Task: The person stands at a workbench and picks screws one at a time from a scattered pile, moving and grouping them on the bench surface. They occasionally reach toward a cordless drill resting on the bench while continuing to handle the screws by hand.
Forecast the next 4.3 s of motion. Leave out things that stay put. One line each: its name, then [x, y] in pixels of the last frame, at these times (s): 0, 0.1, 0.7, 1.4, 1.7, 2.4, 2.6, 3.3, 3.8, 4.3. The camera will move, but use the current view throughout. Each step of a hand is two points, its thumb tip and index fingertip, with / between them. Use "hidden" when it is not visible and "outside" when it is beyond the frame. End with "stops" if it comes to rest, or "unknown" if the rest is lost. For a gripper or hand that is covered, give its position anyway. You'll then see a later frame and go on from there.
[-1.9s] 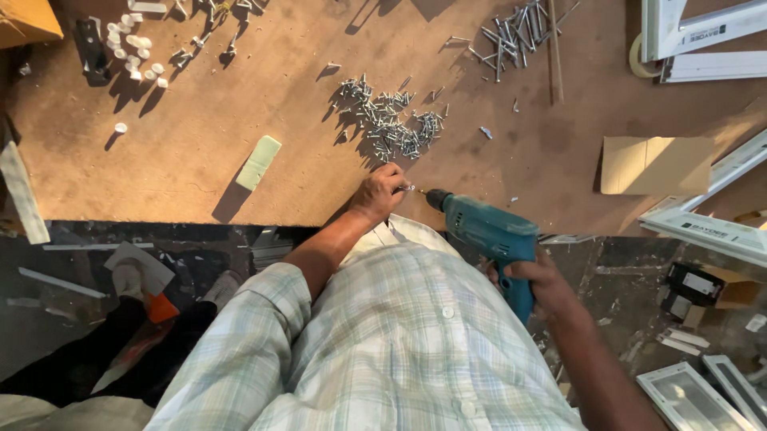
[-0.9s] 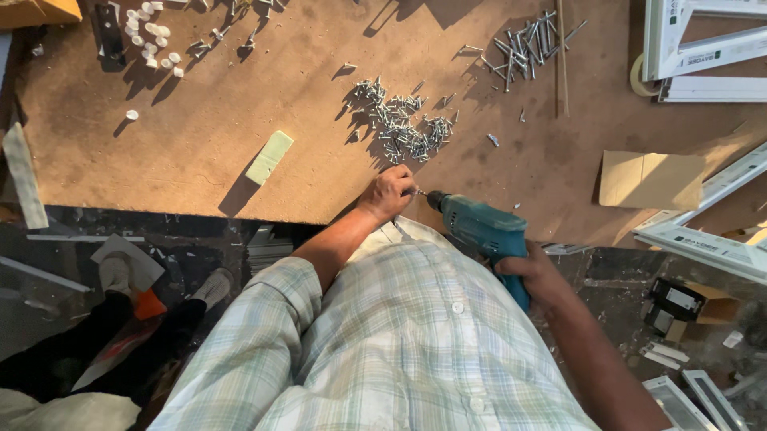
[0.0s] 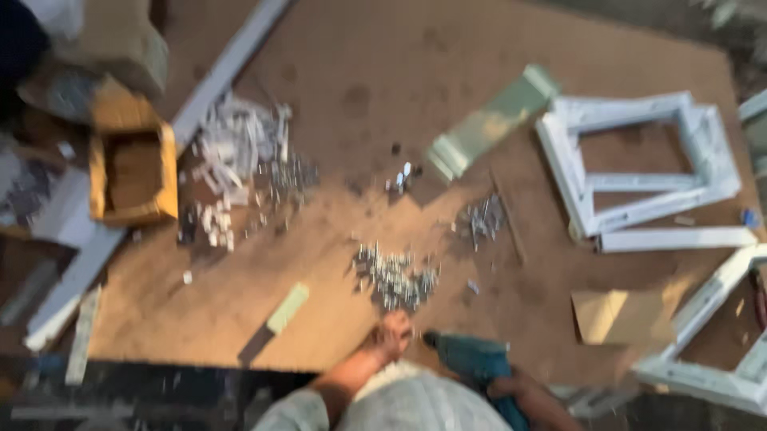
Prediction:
teal power drill: [476, 358] [476, 357] [471, 365] [476, 375] [489, 373] [518, 320] [523, 314] [527, 325] stops
small metal roller bracket: hidden hidden hidden hidden hidden [389, 323] [406, 319] [444, 318] stops
left hand: [417, 333]/[414, 328] [419, 338]/[415, 335] [426, 347]/[425, 343] [428, 345]/[429, 342] [419, 347]/[426, 346] [383, 318]/[384, 315] [402, 315]/[402, 310] [439, 316]/[440, 311] stops
right hand: [497, 390]/[478, 373] [493, 389]/[471, 373] [478, 383]/[470, 362] [502, 392]/[484, 360] [522, 385]/[501, 354] [486, 340]/[525, 313] [481, 329]/[505, 300] [450, 331]/[451, 331] [448, 328]/[447, 326] [445, 323]/[443, 329]

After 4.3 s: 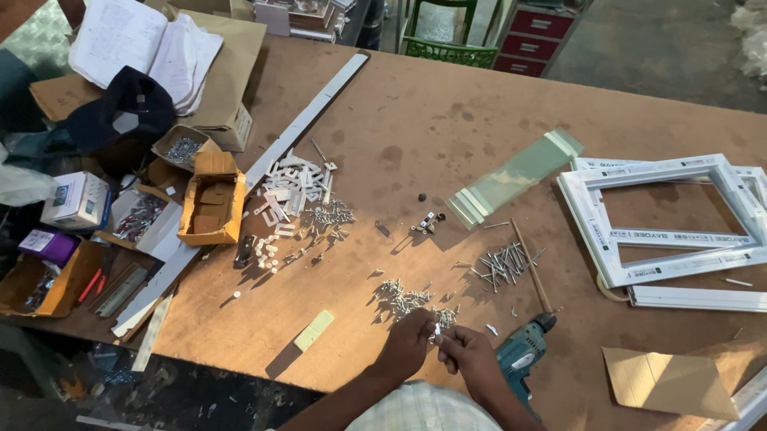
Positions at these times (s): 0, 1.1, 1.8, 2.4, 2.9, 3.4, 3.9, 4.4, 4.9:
small metal roller bracket: [436, 333] hidden [448, 315] [438, 320] [432, 325] [430, 338] [424, 337] [411, 352] [415, 339]
left hand: [429, 324]/[432, 322] [438, 339]/[438, 333] [419, 310]/[417, 313] [422, 323]/[426, 327] [428, 345]/[426, 341] [424, 342]/[426, 345] [418, 336]/[423, 342] [403, 351]/[392, 364] [406, 337]/[406, 341]
right hand: [439, 339]/[438, 346] [451, 339]/[445, 344] [462, 316]/[455, 325] [442, 325]/[437, 323] [440, 327]/[435, 332] [436, 332]/[435, 344] [433, 329]/[432, 340] [420, 346]/[420, 361] [418, 348]/[416, 352]

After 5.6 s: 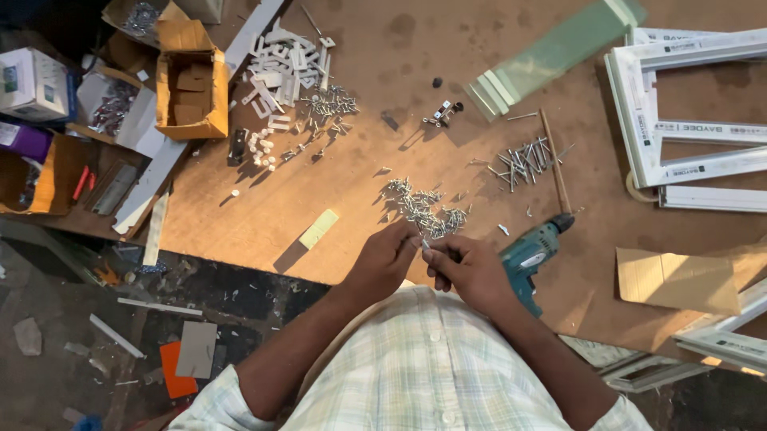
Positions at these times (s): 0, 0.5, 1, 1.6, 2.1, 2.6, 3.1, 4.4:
small metal roller bracket: [424, 244] [481, 222] [476, 256] [474, 276] [448, 271] [430, 263] hidden [457, 261]
left hand: [415, 241]/[417, 241] [386, 231]/[389, 242] [369, 221]/[390, 226] [387, 225]/[399, 227] [440, 272]/[446, 255] [425, 265]/[424, 258] [296, 224]/[299, 230] [323, 253]/[327, 238]
right hand: [427, 252]/[424, 257] [482, 224]/[480, 226] [484, 252]/[474, 254] [482, 273]/[474, 268] [454, 277]/[453, 271] [436, 266]/[433, 260] [457, 264]/[457, 270] [455, 261]/[457, 254]

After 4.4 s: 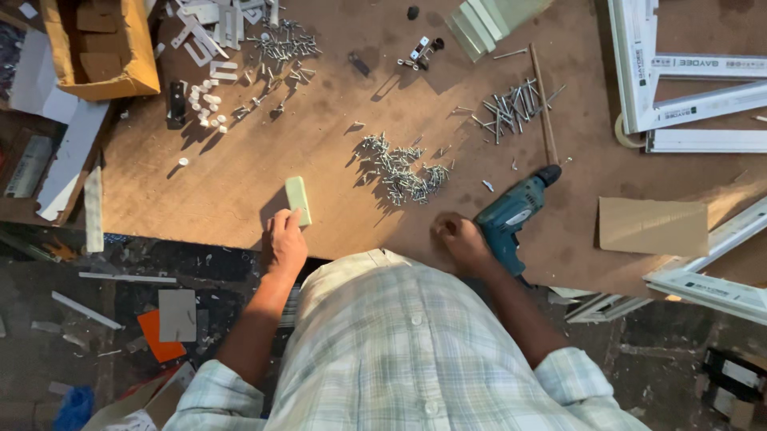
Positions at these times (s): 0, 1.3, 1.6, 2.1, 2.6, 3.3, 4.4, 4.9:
small metal roller bracket: [441, 227] [427, 195] [445, 204] [470, 216] [465, 162] hidden hidden hidden
left hand: [297, 228]/[299, 212] outside [114, 81]/[100, 84] [348, 195]/[346, 187] [372, 193]/[375, 186] [365, 105]/[363, 102] [371, 106]/[382, 115] [338, 149]/[340, 156]
right hand: [439, 227]/[441, 220] [426, 188]/[423, 192] [450, 222]/[449, 229] [465, 217]/[470, 221] [458, 157]/[462, 157] [461, 134]/[462, 132] [444, 155]/[443, 149] [437, 137]/[441, 133]

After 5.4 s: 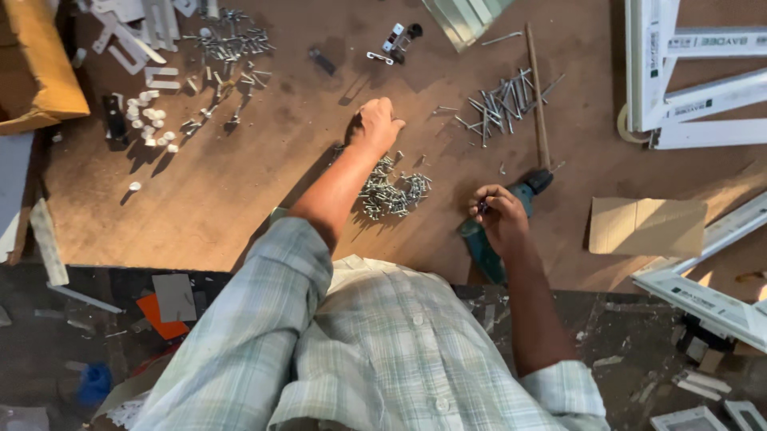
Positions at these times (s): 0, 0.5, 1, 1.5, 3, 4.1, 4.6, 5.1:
small metal roller bracket: [483, 207] [438, 188] [427, 186] [440, 223] [431, 258] [427, 195] [435, 210] [444, 225]
left hand: [406, 119]/[392, 111] [353, 138]/[358, 147] [281, 188]/[284, 201] [381, 231]/[392, 206] [386, 250]/[380, 246] [308, 266]/[312, 273] [319, 262]/[313, 278] [311, 259]/[316, 271]
right hand: [489, 199]/[481, 195] [431, 187]/[431, 183] [421, 182]/[427, 186] [434, 220]/[431, 212] [429, 254]/[429, 256] [421, 202]/[421, 199] [425, 209]/[425, 212] [441, 211]/[437, 214]

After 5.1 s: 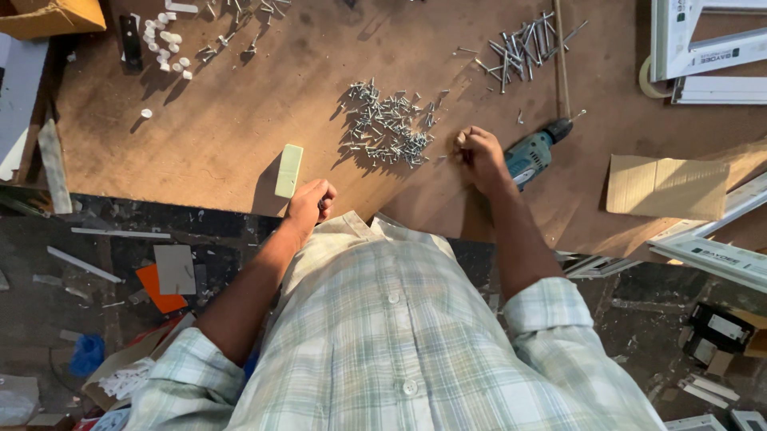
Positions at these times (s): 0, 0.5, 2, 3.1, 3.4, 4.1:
small metal roller bracket: [464, 152] hidden hidden [470, 132] [501, 129] [491, 133]
left hand: [325, 184]/[329, 197] [343, 196]/[351, 195] [362, 188]/[364, 192] [351, 193]/[354, 197] [350, 189]/[353, 193] [346, 190]/[349, 195]
right hand: [461, 137]/[457, 139] [409, 168]/[413, 166] [451, 139]/[443, 139] [470, 127]/[467, 119] [516, 109]/[499, 115] [499, 114]/[486, 121]

